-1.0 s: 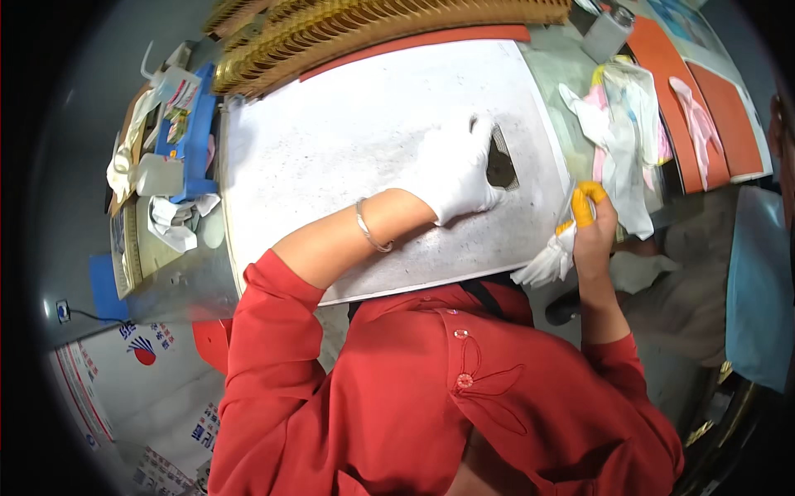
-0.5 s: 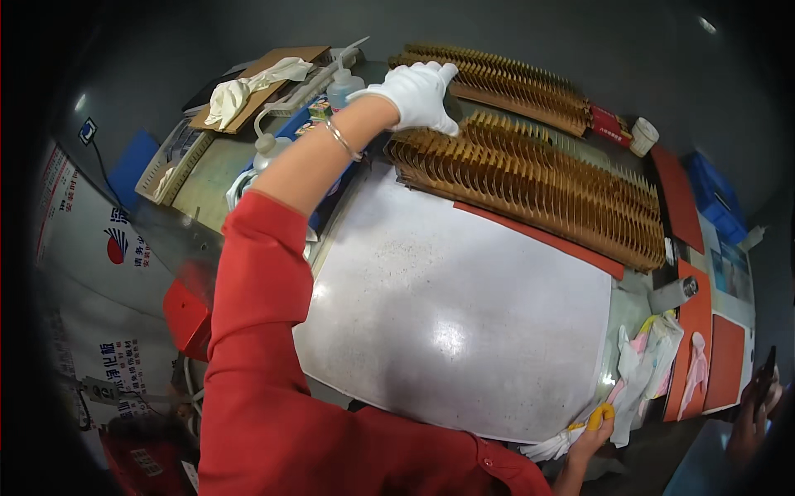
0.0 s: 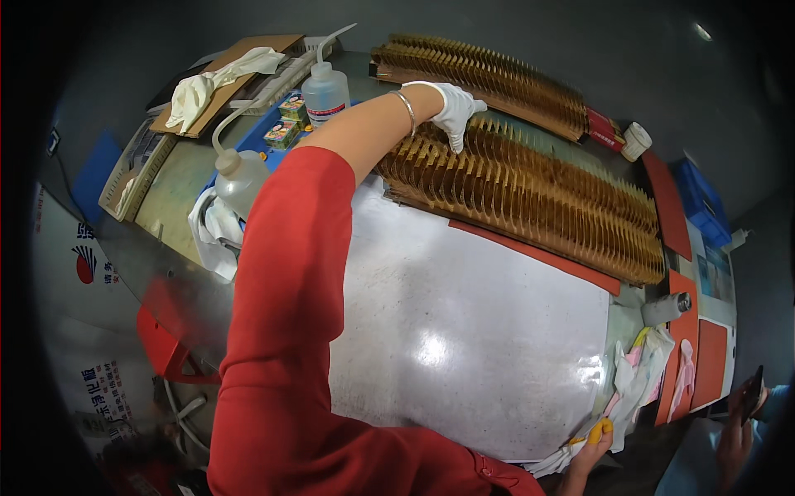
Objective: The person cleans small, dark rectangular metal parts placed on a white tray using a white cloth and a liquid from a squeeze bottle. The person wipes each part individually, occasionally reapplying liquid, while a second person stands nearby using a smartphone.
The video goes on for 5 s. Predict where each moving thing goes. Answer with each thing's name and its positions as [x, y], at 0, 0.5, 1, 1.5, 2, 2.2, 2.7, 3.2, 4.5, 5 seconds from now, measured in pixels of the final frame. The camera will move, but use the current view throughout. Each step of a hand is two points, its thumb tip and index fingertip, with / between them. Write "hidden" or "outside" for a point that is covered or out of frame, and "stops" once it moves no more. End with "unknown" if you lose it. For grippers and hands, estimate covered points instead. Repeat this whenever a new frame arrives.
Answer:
left hand: [453, 151]/[481, 106] [340, 102]/[362, 105] [328, 156]/[355, 159] [364, 152]/[367, 158] [410, 142]/[417, 94] [416, 151]/[434, 102] [438, 158]/[456, 101] [445, 160]/[462, 113] [534, 396]/[557, 366] [492, 380]/[523, 342]

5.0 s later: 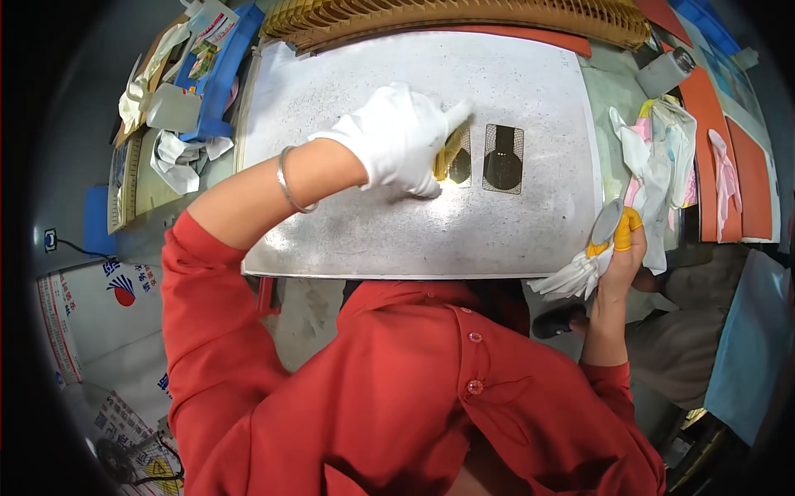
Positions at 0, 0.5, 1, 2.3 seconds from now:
dark rectangular metal part: hidden hidden [289, 174] [290, 193]
left hand: [435, 166]/[458, 111] [368, 190]/[384, 105] [305, 203]/[291, 130] [366, 126]/[367, 96]

